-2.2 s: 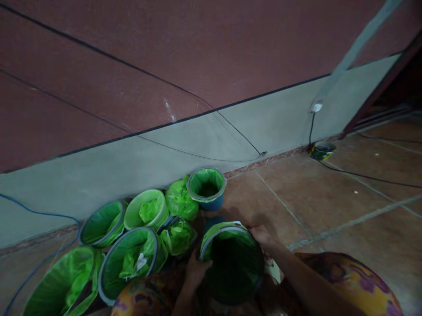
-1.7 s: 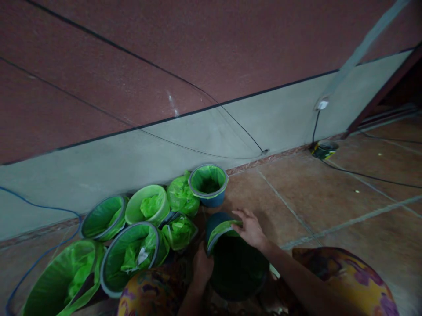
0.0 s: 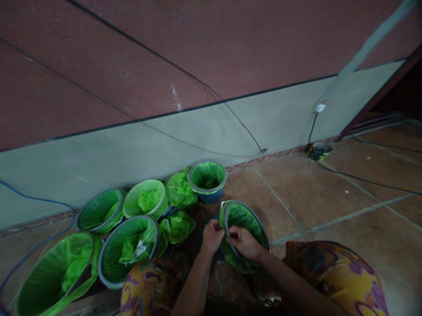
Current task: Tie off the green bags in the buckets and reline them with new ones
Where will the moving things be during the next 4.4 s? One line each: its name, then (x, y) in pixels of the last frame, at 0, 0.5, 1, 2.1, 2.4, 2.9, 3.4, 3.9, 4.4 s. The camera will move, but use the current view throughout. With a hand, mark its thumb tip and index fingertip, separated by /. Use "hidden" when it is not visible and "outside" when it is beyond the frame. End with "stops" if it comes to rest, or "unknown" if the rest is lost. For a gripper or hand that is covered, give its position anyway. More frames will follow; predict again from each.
blue bucket with gray rim and green liner: (240, 235) (240, 236) (240, 233) (236, 236) (235, 238) (223, 242) (224, 234) (233, 255) (236, 294)
left hand: (223, 232)/(222, 226) (224, 232)/(217, 217) (222, 233)/(219, 228) (215, 234)/(210, 225) (210, 233)/(209, 225) (197, 231)/(196, 223) (213, 249)/(213, 250) (200, 235)/(197, 242) (198, 244)/(195, 254)
right hand: (228, 241)/(228, 240) (225, 244)/(223, 240) (224, 239)/(220, 235) (218, 245)/(213, 238) (217, 242)/(215, 238) (249, 229)/(251, 224) (246, 241)/(246, 241) (249, 209)/(250, 217) (244, 221)/(244, 225)

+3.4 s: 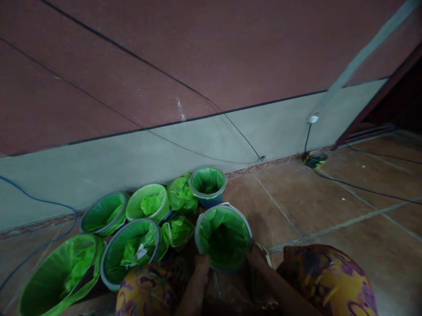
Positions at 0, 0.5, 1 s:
blue bucket with gray rim and green liner: (224, 238) (232, 255) (234, 287)
left hand: (213, 252)/(213, 254) (201, 236)/(198, 243) (200, 240)/(197, 250)
right hand: (245, 245)/(245, 245) (247, 212)/(248, 220) (241, 221)/(242, 226)

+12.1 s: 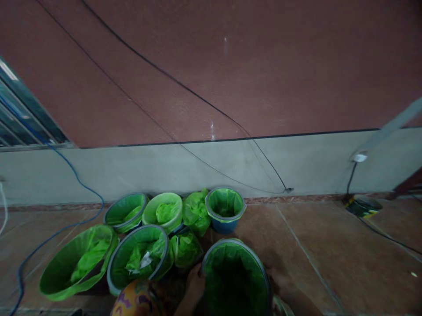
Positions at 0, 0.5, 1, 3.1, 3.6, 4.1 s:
blue bucket with gray rim and green liner: (235, 279) (238, 278) (238, 297) (243, 284) stops
left hand: (204, 275)/(209, 267) (213, 276)/(213, 270) (208, 274)/(213, 260) (213, 275)/(216, 279) unknown

